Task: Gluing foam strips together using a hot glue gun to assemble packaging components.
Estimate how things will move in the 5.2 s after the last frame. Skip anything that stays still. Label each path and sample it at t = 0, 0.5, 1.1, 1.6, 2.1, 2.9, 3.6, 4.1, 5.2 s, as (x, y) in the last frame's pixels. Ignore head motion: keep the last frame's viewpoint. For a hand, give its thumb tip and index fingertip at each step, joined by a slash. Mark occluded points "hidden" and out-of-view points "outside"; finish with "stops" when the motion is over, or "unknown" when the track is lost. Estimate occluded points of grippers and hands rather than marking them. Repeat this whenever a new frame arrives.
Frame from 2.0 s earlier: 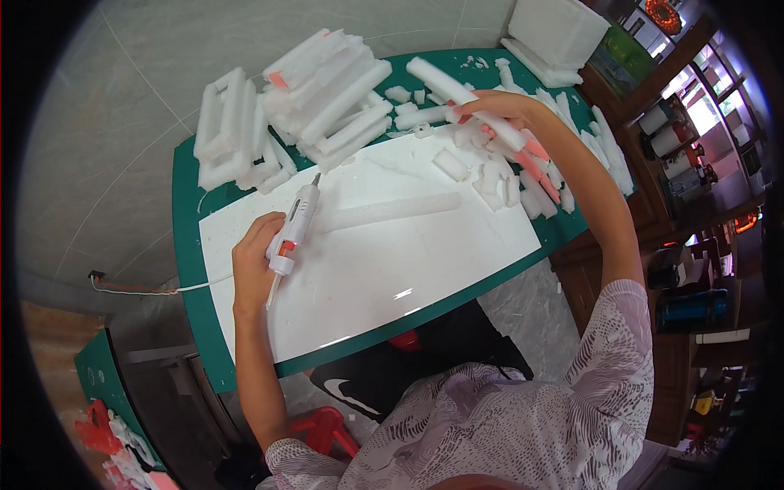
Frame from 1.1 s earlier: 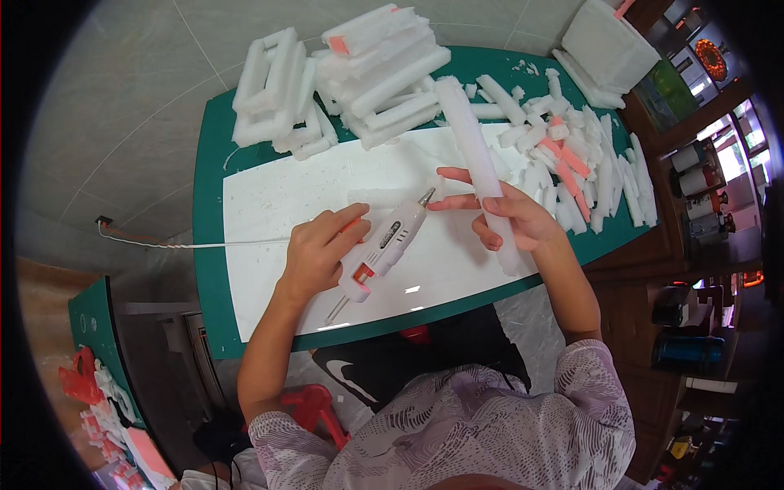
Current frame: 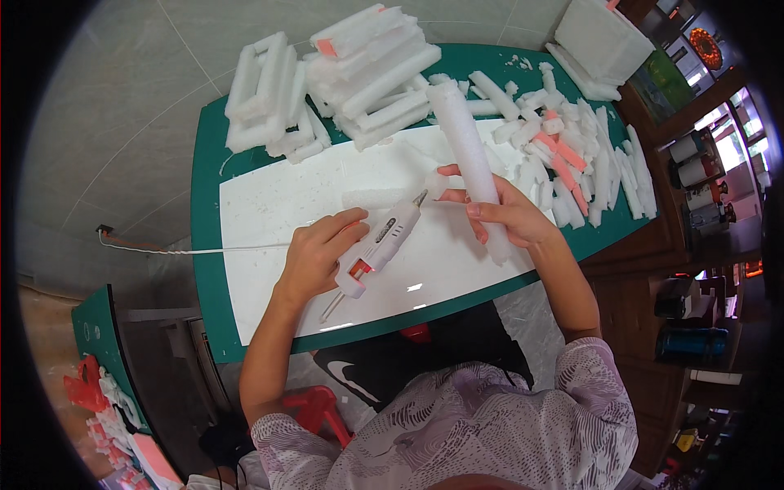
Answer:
white hot glue gun: (380, 244) (381, 246) (380, 245) (380, 247) (385, 249) (382, 242) (389, 248) (394, 251) (396, 255)
long white foam strip: (470, 163) (467, 167) (465, 172) (466, 175) (465, 175) (469, 173) (468, 176) (468, 181) (467, 187)
small white foam block: (436, 185) (435, 186) (435, 188) (435, 191) (435, 195) (434, 190) (436, 199) (440, 202) (439, 208)
left hand: (354, 251)/(362, 230) (349, 250)/(361, 231) (355, 252)/(361, 232) (346, 247)/(360, 231) (343, 244)/(358, 230) (338, 243)/(358, 225) (337, 247)/(359, 229) (346, 236)/(360, 230) (345, 253)/(368, 234)
right hand: (462, 210)/(442, 170) (459, 219)/(440, 181) (456, 220)/(437, 177) (460, 225)/(440, 188) (459, 224)/(438, 183) (456, 217)/(439, 175) (459, 221)/(438, 185) (462, 224)/(441, 191) (462, 226)/(442, 199)

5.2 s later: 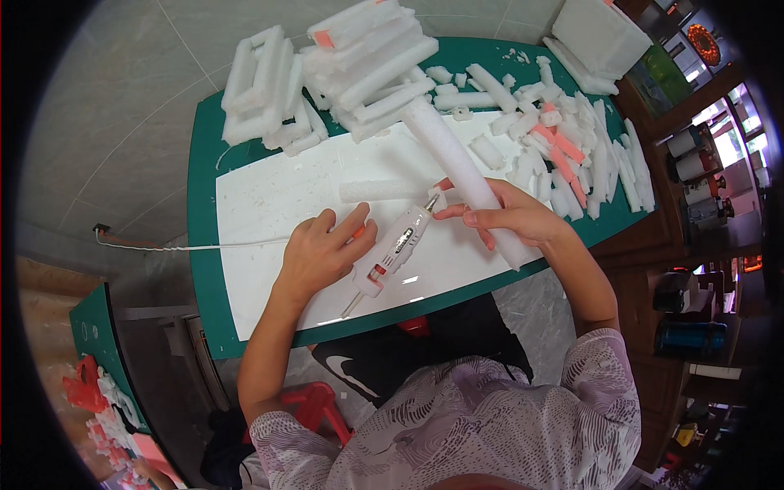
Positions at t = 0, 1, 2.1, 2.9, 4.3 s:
white hot glue gun: (394, 247) (395, 248) (395, 248) (389, 244) (378, 240)
long white foam strip: (466, 178) (467, 175) (472, 171) (469, 173) (491, 161)
small white foam block: (437, 198) (437, 199) (438, 194) (436, 197) (459, 179)
left hand: (342, 246)/(366, 226) (342, 245)/(368, 223) (342, 245)/(368, 224) (343, 235)/(359, 221) (331, 236)/(347, 219)
right hand: (461, 217)/(441, 191) (459, 213)/(440, 189) (462, 212)/(442, 183) (460, 217)/(438, 183) (486, 202)/(461, 168)

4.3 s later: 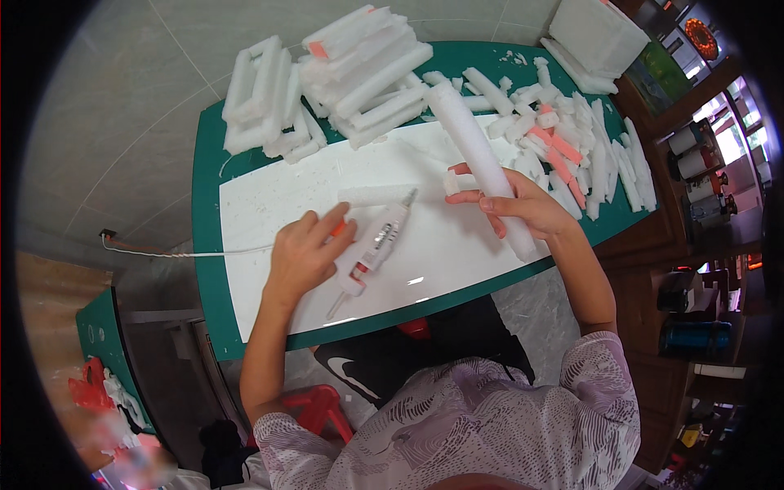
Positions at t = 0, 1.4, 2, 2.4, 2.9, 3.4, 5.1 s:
white hot glue gun: (375, 245) (288, 275) stops
long white foam strip: (484, 165) (458, 224) (468, 217) (465, 216) (469, 232) (482, 252) (487, 280)
small white foam block: (453, 184) (434, 257) (409, 253) (396, 244) (415, 243) (433, 262) (453, 279)
left hand: (330, 242)/(345, 225) (434, 279)/(424, 244) (414, 267)/(389, 237) (406, 254)/(378, 224) (424, 258)/(409, 236) (437, 274)/(431, 254) (458, 292)/(456, 280)
right hand: (479, 206)/(455, 172) (463, 277)/(430, 236) (472, 261)/(437, 225) (480, 245)/(459, 208) (481, 257)/(469, 219) (501, 269)/(471, 243) (477, 298)/(473, 269)

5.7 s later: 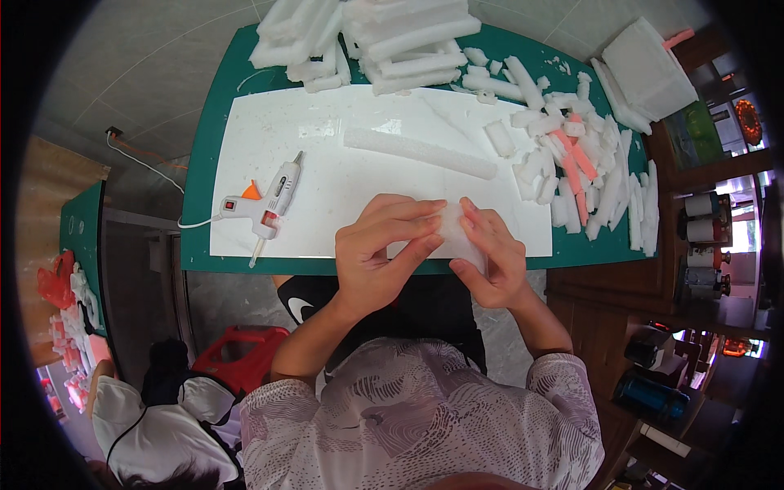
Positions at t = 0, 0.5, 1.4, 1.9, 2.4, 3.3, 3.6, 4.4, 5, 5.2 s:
long white foam strip: (468, 240) (467, 238) (463, 237) (469, 239) (476, 245) (400, 206) (404, 225) (395, 219) stops
small white foam block: (435, 229) (435, 229) (426, 227) (425, 226) (427, 217) (464, 195) (470, 232) (482, 230) stops
left hand: (435, 240)/(434, 224) (435, 239)/(435, 221) (428, 243)/(427, 219) (421, 245)/(424, 213) (378, 228)/(379, 202) (397, 233)/(399, 194) (380, 236)/(403, 207) (313, 222)/(350, 198) (293, 232)/(303, 206) (264, 229)/(272, 204)
right hand: (451, 259)/(454, 218) (449, 259)/(451, 214) (448, 259)/(450, 211) (459, 260)/(459, 206) (461, 255)/(463, 198) (479, 241)/(507, 186) (523, 240)/(530, 223) (607, 212)/(613, 195) (584, 204)/(586, 180) (595, 201)/(599, 180)

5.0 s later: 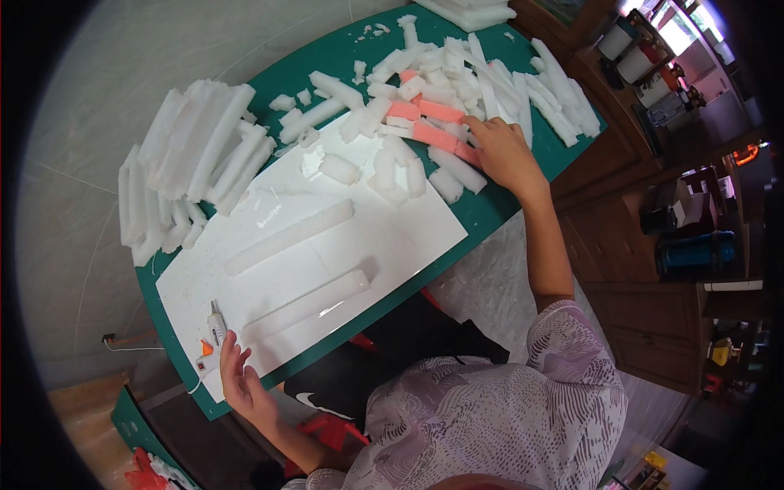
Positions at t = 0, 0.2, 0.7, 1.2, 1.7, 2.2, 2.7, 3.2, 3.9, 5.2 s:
white hot glue gun: (218, 334) (218, 334) (218, 334) (223, 347) (196, 360) (194, 393) (271, 393) (274, 385) (280, 381) (281, 381)
small white foam block: hidden (479, 130) (501, 120) (453, 157) (400, 201) (416, 206) (320, 310) (305, 321) (305, 316) (302, 322)
left hand: (241, 366)/(234, 345) (225, 376)/(215, 358) (203, 396)/(193, 390) (217, 369)/(207, 343) (208, 368)/(193, 355) (224, 396)/(208, 378) (286, 388)/(270, 376) (288, 386)/(272, 373) (291, 379)/(277, 367) (295, 377)/(281, 368)
right hand: (480, 144)/(465, 120) (487, 134)/(476, 110) (497, 120)/(494, 103) (440, 140)/(432, 127) (410, 201)/(393, 185) (408, 221)/(402, 183) (328, 313)/(315, 290) (308, 325)/(292, 305) (308, 324)/(300, 310) (305, 331)/(306, 326)

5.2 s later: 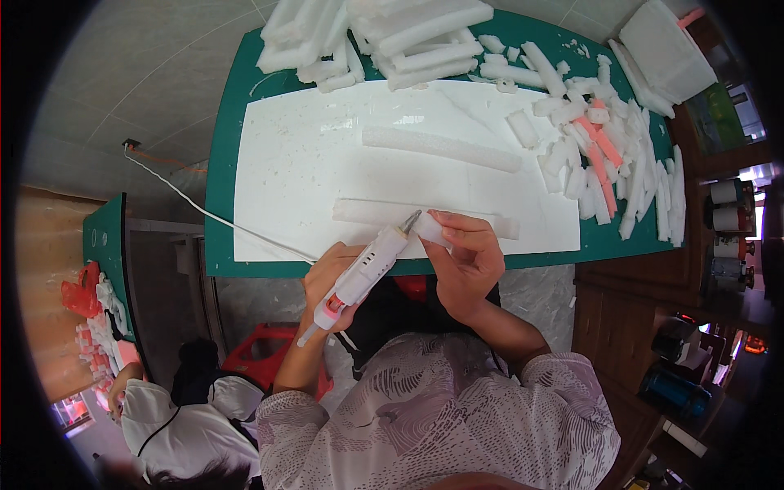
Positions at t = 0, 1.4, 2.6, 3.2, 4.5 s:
white hot glue gun: (363, 274) (367, 278) (356, 277) (359, 277) (347, 276)
left hand: (370, 280)/(364, 261) (369, 288)/(367, 260) (361, 281)/(360, 263) (363, 287)/(359, 265) (345, 291)/(340, 268)
right hand: (422, 240)/(441, 235) (426, 241)/(433, 223) (436, 234)/(428, 230) (434, 228)/(427, 229) (432, 234)/(423, 221)

